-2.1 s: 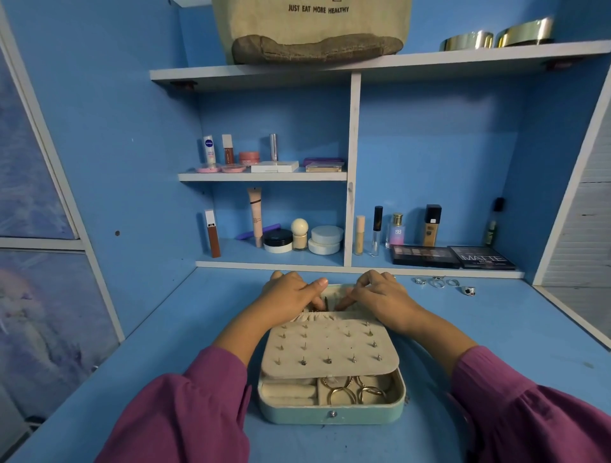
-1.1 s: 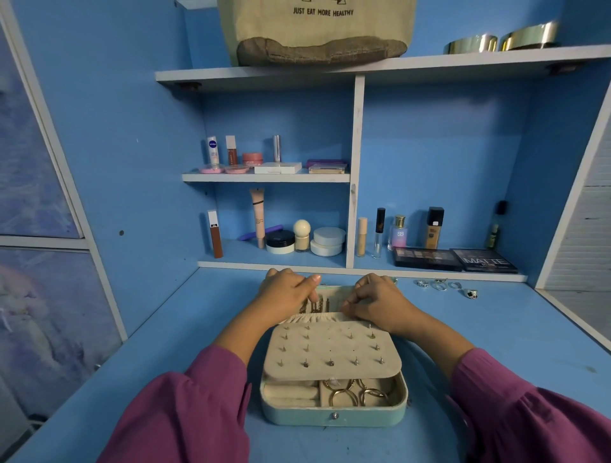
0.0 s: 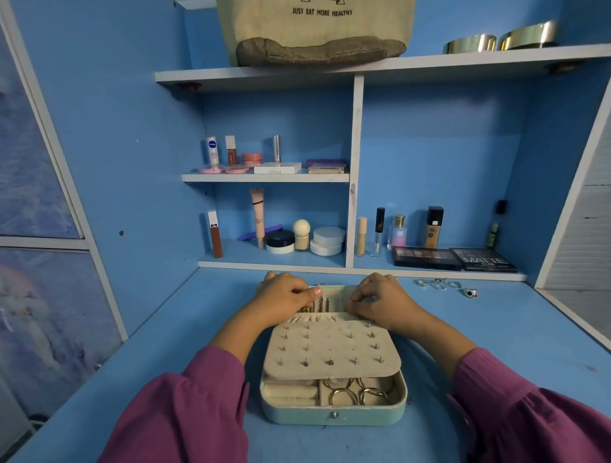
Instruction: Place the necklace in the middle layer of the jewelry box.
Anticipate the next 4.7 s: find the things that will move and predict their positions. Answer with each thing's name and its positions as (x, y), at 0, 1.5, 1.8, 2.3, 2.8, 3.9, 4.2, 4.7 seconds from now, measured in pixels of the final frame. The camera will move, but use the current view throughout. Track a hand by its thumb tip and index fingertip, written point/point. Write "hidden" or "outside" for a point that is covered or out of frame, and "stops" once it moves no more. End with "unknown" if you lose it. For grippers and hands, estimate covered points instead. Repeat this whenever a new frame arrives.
mint green jewelry box: (333, 368) (332, 363) (332, 364) (327, 346) stops
left hand: (319, 287)/(310, 306) (270, 327)/(284, 314) (268, 335)/(287, 318) (273, 314)/(283, 304) (263, 329)/(286, 310) (285, 299)/(277, 303) stops
right hand: (344, 301)/(345, 303) (388, 336)/(370, 318) (387, 334)/(370, 319) (377, 317)/(364, 305) (372, 315)/(360, 304) (357, 295)/(356, 305) stops

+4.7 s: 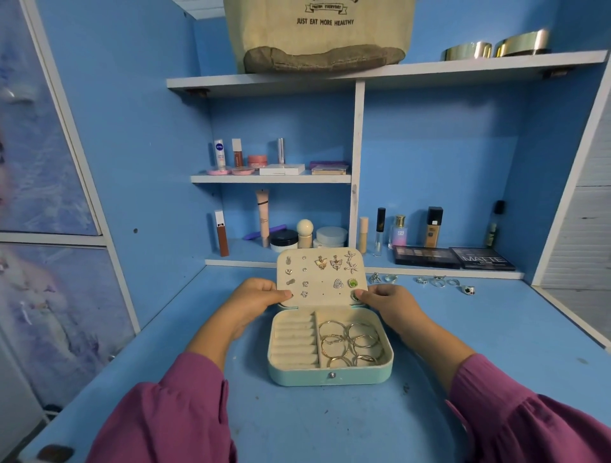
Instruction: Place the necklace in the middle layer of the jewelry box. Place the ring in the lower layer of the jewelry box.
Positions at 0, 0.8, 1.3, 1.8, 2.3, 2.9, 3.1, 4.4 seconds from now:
mint green jewelry box: (328, 334) (328, 334) (328, 336) (328, 337) (340, 339) stops
ornate silver ring: (374, 278) (374, 278) (374, 278) (374, 278) (374, 278) (379, 278) (380, 274) (291, 318)
silver ring with round black stone: (390, 278) (390, 278) (390, 278) (390, 278) (390, 278) (393, 277) (392, 273) (325, 293)
left hand: (288, 294)/(284, 302) (291, 299)/(285, 302) (293, 301)/(280, 281) (289, 284)/(283, 270) (369, 267)/(369, 264) (378, 276)/(369, 270) (376, 274)/(372, 270) (292, 324)/(300, 311)
right hand: (354, 289)/(359, 302) (354, 292)/(356, 282) (353, 291)/(363, 278) (383, 279)/(383, 276) (401, 276)/(402, 291) (399, 274)/(398, 279) (402, 271)/(399, 272) (327, 295)/(328, 296)

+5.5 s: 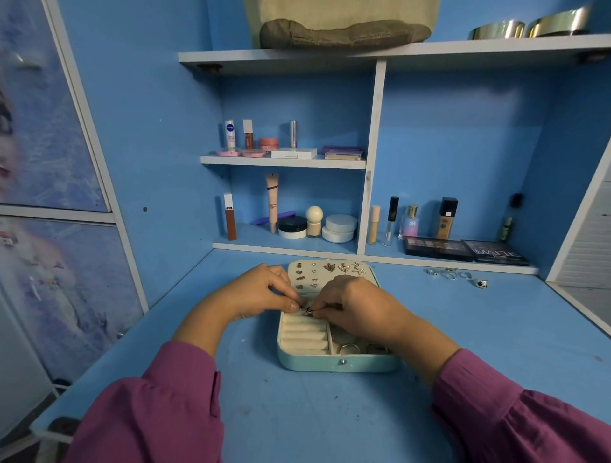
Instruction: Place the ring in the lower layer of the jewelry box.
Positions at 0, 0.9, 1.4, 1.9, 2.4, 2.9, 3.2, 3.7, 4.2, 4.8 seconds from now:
ornate silver ring: (299, 305) (311, 300) stops
silver ring with round black stone: (309, 310) (324, 311) stops
small silver ring: (432, 272) (432, 272) (432, 272) (430, 273) (387, 264) (310, 303) (302, 317) stops
decorated silver ring: (449, 274) (449, 274) (449, 274) (446, 274) (405, 267) (351, 280) (340, 290) (340, 293) (339, 294) (318, 309)
left hand: (300, 310)/(308, 300) (338, 271)/(344, 265) (416, 265)/(422, 256) (427, 275)/(424, 274) (383, 265)/(383, 268) (311, 295)/(316, 298) (308, 314)/(312, 311) (306, 321)/(309, 315) (306, 320)/(301, 315) (305, 328)/(308, 321)
right hand: (314, 310)/(307, 305) (382, 260)/(379, 263) (459, 268)/(458, 254) (445, 268)/(446, 265) (406, 266)/(409, 266) (355, 273)/(357, 271) (340, 285)/(343, 283) (339, 288)/(342, 285) (337, 288)/(340, 286) (316, 308)/(319, 304)

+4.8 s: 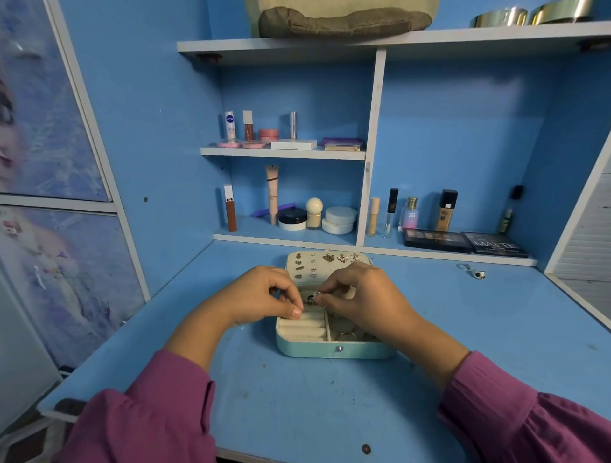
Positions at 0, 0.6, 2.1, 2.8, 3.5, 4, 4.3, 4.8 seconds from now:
small silver ring: (299, 310) hidden (322, 298) stops
decorated silver ring: (316, 298) (308, 310) (344, 304) stops
thin silver ring: (463, 266) (463, 266) (463, 266) (467, 268) (470, 269) (437, 265) (415, 262) (337, 299)
chunky silver ring with dark gem: (478, 274) (478, 274) (478, 274) (476, 274) (475, 274) (476, 273) (451, 260) (372, 265)
left hand: (303, 316)/(305, 309) (300, 313)/(303, 306) (303, 266)/(304, 279) (355, 243)/(360, 246) (453, 258)/(469, 254) (447, 269)/(447, 267) (416, 260)/(420, 258) (338, 300)/(340, 293)
right hand: (314, 296)/(316, 293) (304, 312)/(307, 304) (397, 272)/(400, 284) (456, 260)/(448, 270) (471, 274)/(472, 264) (478, 266)/(478, 266) (456, 255)/(454, 255) (371, 265)/(371, 263)

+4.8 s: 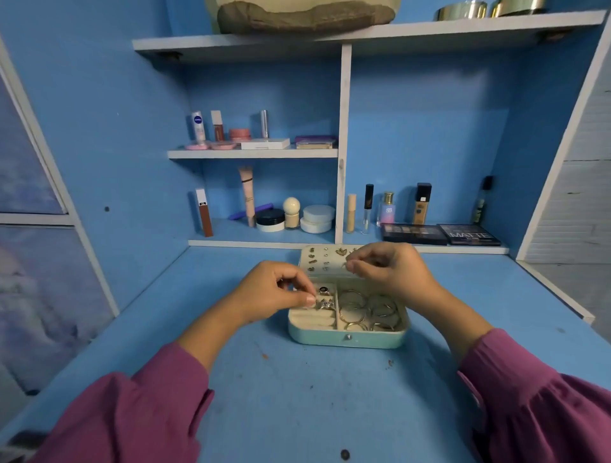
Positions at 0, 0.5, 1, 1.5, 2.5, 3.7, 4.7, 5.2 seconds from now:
mint green jewelry box: (347, 302) (347, 302) (347, 302) (347, 302) (347, 302) (349, 299) (348, 298) (348, 267)
thin silver ring: (314, 301) (308, 310) (307, 310) (307, 310) (303, 313) (303, 313) hidden hidden
chunky silver ring with dark gem: (348, 263) (320, 311) (317, 320) (316, 321) (323, 323) (323, 323) hidden hidden
left hand: (315, 302)/(316, 295) (306, 311)/(310, 311) (304, 312)/(309, 309) (309, 313)/(309, 312) (290, 260)/(295, 261) (297, 250)/(301, 245) (294, 253)/(300, 270) (296, 236)/(308, 242)
right hand: (347, 264)/(347, 262) (317, 313)/(317, 310) (314, 324)/(309, 319) (313, 320)/(309, 320) (394, 257)/(391, 255) (390, 268)/(389, 279) (387, 268)/(386, 269) (398, 237)/(391, 239)

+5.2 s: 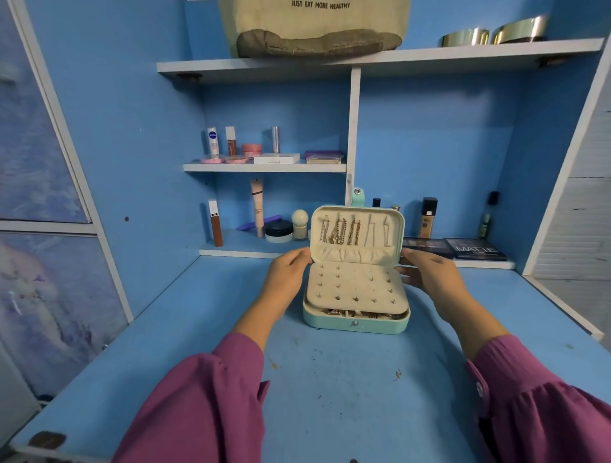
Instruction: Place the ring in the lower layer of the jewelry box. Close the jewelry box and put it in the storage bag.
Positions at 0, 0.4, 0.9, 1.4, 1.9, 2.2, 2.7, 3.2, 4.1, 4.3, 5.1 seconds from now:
mint green jewelry box: (356, 279) (356, 282) (358, 282) (357, 283) (354, 282) (354, 282) (354, 282) (354, 282) (402, 276) stops
left hand: (305, 248)/(317, 253) (303, 243)/(312, 256) (311, 247)/(318, 255) (330, 282)/(327, 258) (327, 306)/(332, 267) (327, 305)/(332, 269) (328, 305)/(332, 269) (328, 303)/(333, 267) (377, 284)/(368, 244) (354, 229)/(339, 196) (288, 21)/outside
right hand: (405, 250)/(398, 252) (411, 238)/(398, 257) (408, 257)/(397, 257) (394, 288)/(377, 265) (372, 309)/(369, 274) (358, 304)/(365, 279) (355, 307)/(367, 281) (374, 284)/(371, 277) (425, 264)/(421, 258) (417, 220)/(418, 211) (364, 7)/outside

